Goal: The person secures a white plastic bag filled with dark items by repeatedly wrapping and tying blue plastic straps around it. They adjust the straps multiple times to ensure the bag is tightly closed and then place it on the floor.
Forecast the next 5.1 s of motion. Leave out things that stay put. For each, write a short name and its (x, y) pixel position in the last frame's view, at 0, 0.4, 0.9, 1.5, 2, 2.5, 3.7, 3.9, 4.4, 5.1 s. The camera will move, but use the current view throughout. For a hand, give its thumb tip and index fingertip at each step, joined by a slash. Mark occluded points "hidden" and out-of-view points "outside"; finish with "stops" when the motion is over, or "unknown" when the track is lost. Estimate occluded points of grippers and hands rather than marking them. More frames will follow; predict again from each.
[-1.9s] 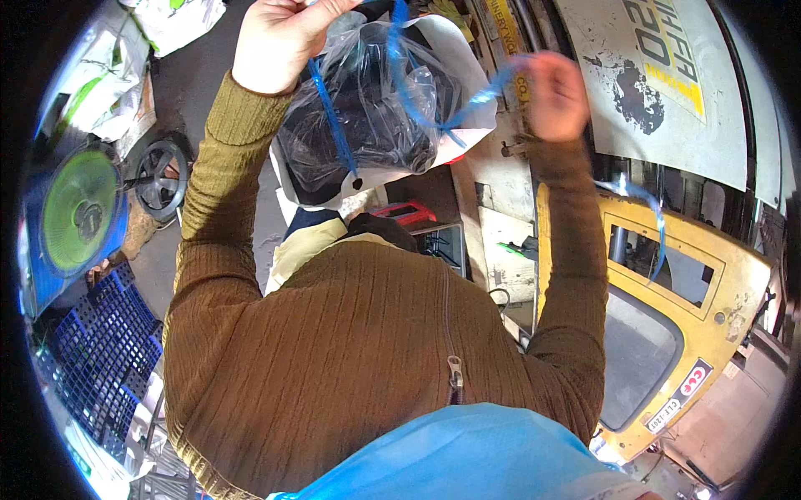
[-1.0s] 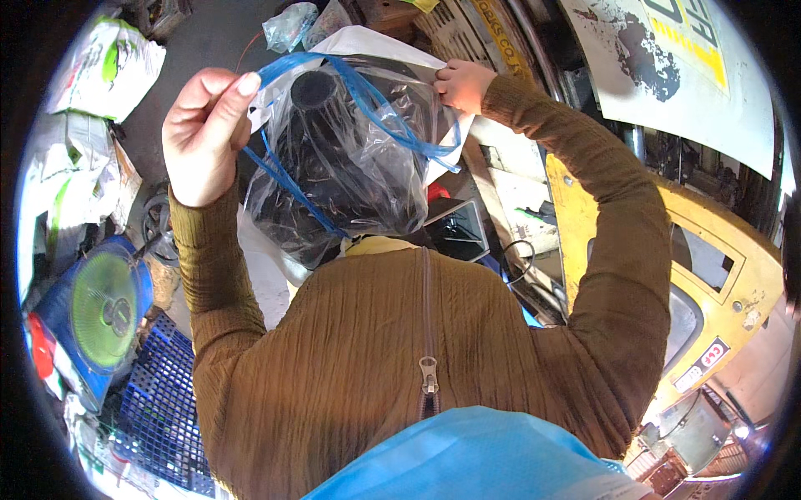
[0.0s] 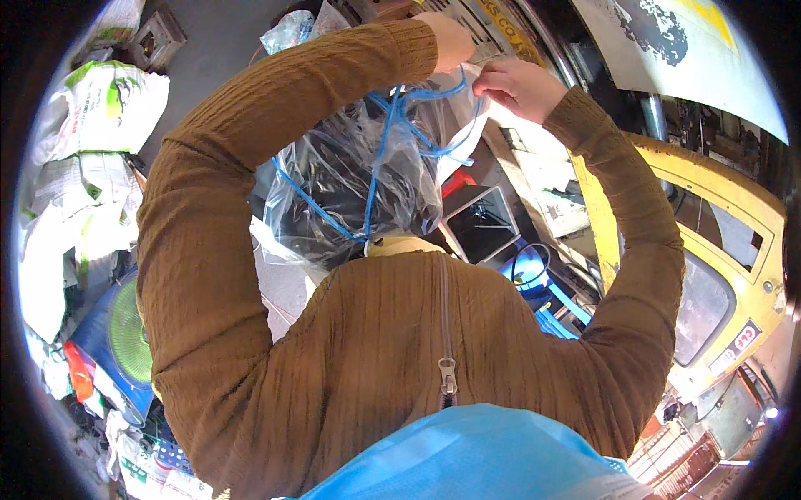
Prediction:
white woven sack filled with dark parts: (363, 169) (355, 174) (361, 171) (373, 175) (379, 176) (385, 176) (386, 180) (383, 180) (366, 170) (389, 153)
blue plastic strap: (400, 102) (397, 105) (410, 97) (421, 94) (433, 87) (439, 84) (438, 85) (438, 82) (445, 118) (404, 155)
left hand: (442, 67)/(447, 55) (447, 65)/(453, 53) (454, 54)/(458, 53) (456, 54)/(455, 52) (454, 55)/(456, 51) (461, 52)/(467, 49) (463, 52)/(466, 49) (462, 53)/(465, 48) (449, 72)/(454, 63) (412, 83)/(428, 79)
right hand: (490, 92)/(483, 91) (463, 105)/(456, 99) (473, 106)/(468, 99) (475, 115)/(468, 103) (473, 94)/(463, 98) (502, 100)/(481, 86) (507, 108)/(485, 94) (496, 108)/(482, 100) (530, 110)/(521, 98) (423, 149)/(438, 105)

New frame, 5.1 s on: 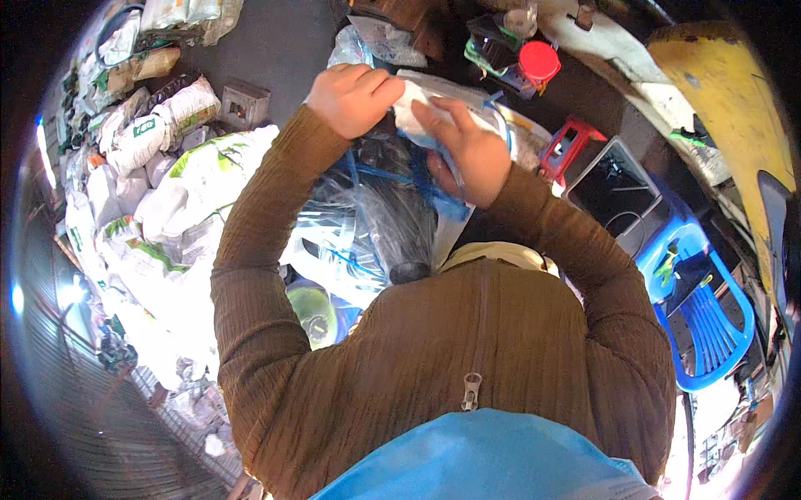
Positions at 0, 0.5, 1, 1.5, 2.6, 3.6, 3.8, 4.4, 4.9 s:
white woven sack filled with dark parts: (388, 187) (389, 188) (412, 169) (429, 168) (456, 166) (465, 156) (449, 160) (422, 153) (407, 160)
blue plastic strap: (407, 181) (420, 142) (502, 136) (484, 116) (415, 66) (442, 71) (411, 91) (418, 30) (401, 31)
left hand: (382, 101)/(388, 91) (380, 94)/(401, 76) (400, 60)/(405, 47) (409, 50)/(407, 43) (409, 32)/(418, 24) (431, 21)/(431, 14) (439, 43)/(437, 36) (404, 22)/(406, 24) (384, 18)/(376, 13)
right hand: (438, 158)/(423, 106) (457, 144)/(452, 116) (683, 121)/(663, 98) (515, 119)/(515, 53) (455, 61)/(435, 55) (453, 1)/(432, 10) (426, 43)/(398, 50) (457, 12)/outside (422, 16)/(414, 20)

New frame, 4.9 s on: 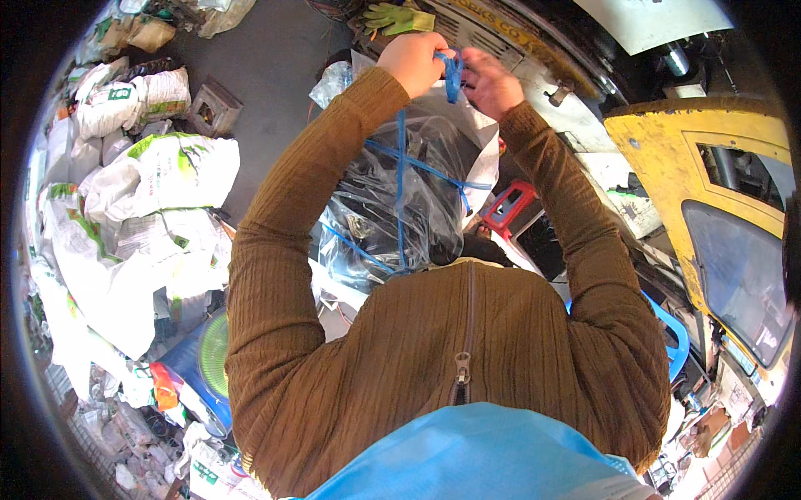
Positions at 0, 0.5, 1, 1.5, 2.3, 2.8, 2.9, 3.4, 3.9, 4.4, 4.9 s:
white woven sack filled with dark parts: (403, 181) (404, 176) (405, 187) (402, 200) (379, 200) (381, 200) (378, 197) (378, 201) (361, 208) (361, 221) (364, 218)
blue plastic strap: (451, 71) (455, 80) (462, 71) (437, 77) (84, 179) (311, 209) (314, 213) (391, 218) (388, 246) (293, 145) (290, 203)
left hand: (452, 57)/(444, 51) (442, 67)/(439, 56) (477, 99)/(473, 98) (459, 50)/(444, 54) (66, 248)/(56, 249) (412, 233)/(400, 223) (405, 230)/(399, 222) (338, 168)/(306, 147) (359, 163)/(342, 141) (369, 162)/(348, 140) (361, 167)/(356, 156)
right hand: (466, 66)/(456, 67) (469, 75)/(461, 77) outside unknown

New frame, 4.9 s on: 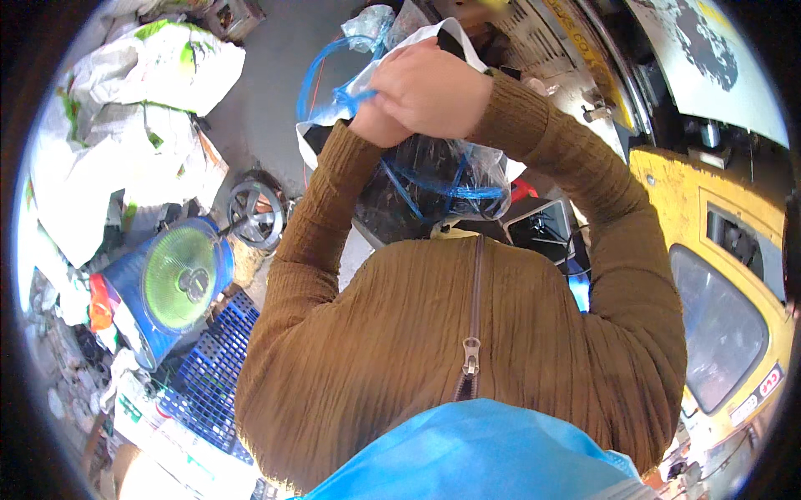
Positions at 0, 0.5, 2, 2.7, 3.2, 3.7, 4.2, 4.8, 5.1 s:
white woven sack filled with dark parts: (419, 144) (428, 144) (417, 141) (418, 137) (407, 131) (414, 136) (413, 132) (415, 132) (410, 138)
blue plastic strap: (344, 97) (331, 109) (259, 76) (263, 82) (252, 101) (256, 103) (263, 98) (259, 75) (266, 77)
black molded plastic part: hidden hidden hidden hidden (772, 286) (771, 286) (723, 336) (588, 319) (596, 340)
left hand: (430, 94)/(426, 81) (346, 119)/(360, 145) (286, 64)/(297, 65) (295, 87)/(286, 100) (284, 102)/(275, 119) (294, 104)/(284, 122) (295, 92)/(284, 110) (277, 86)/(268, 101) (286, 87)/(281, 105)
right hand: (374, 96)/(371, 84) (637, 95)/(626, 74) unknown

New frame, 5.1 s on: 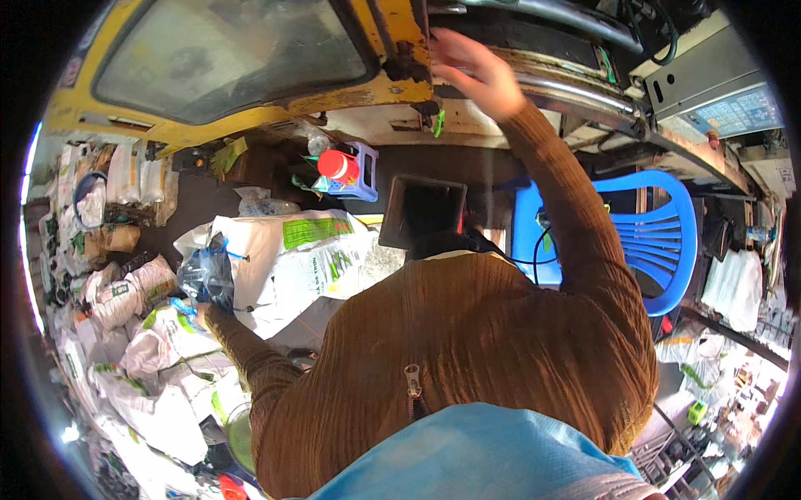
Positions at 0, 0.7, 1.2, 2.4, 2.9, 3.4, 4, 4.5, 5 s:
white woven sack filled with dark parts: (269, 269) (268, 264) (265, 261) (269, 269) (267, 266) (253, 271) (225, 301) (222, 307) (229, 295)
blue plastic strap: (185, 309) (186, 301) (185, 302) (189, 306) (186, 324) (190, 317) (215, 344) (227, 331) (237, 326)
yellow sliding machine door with window: (232, 62) (291, 3) outside (374, 95) stops
small dark cutting tool: hidden hidden hidden hidden (455, 121) (413, 152) (264, 291) (248, 347) (231, 343)
left hand: (195, 306)/(205, 313) (195, 297)/(207, 305) (193, 300)/(206, 307) (199, 299)/(208, 306) (195, 315)/(202, 320) (194, 312)/(207, 309) (214, 353)/(215, 350) (231, 342)/(243, 349) (247, 343)/(254, 345)
right hand: (446, 79)/(446, 46) (522, 13)/(520, 25) (688, 87)/(682, 86) (428, 177)/(430, 179) (448, 118)/(464, 116) (405, 147)/(404, 155) (259, 298)/(264, 292) (252, 347)/(246, 343) (235, 348)/(230, 342)

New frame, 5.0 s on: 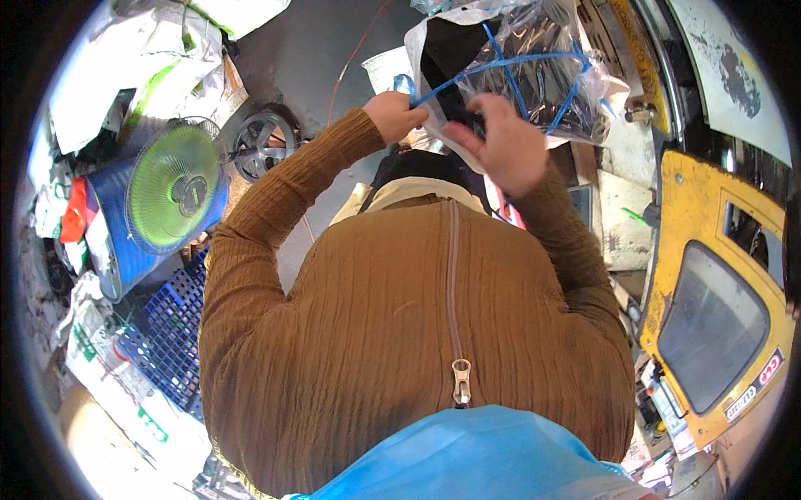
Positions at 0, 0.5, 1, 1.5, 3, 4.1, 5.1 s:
white woven sack filled with dark parts: (507, 77) (513, 87) (508, 83) (507, 83) (472, 77) (502, 89) (438, 97)
blue plastic strap: (438, 87) (427, 91) (426, 95) (414, 98) hidden (389, 84) (523, 64)
small dark cutting tool: (469, 122) (445, 100) (440, 102) (425, 105) (619, 221) hidden hidden
left hand: (423, 117)/(410, 122) (419, 117)/(401, 126) (420, 117)/(406, 125) (418, 117)/(406, 127) (362, 111)/(357, 119) (367, 74)/(372, 73) (498, 129)/(506, 152)
right hand: (463, 132)/(471, 121) (456, 119)/(452, 101) (450, 112)/(452, 105) (438, 113)/(444, 109) (620, 219)/(621, 218) (427, 104)/(421, 91) outside

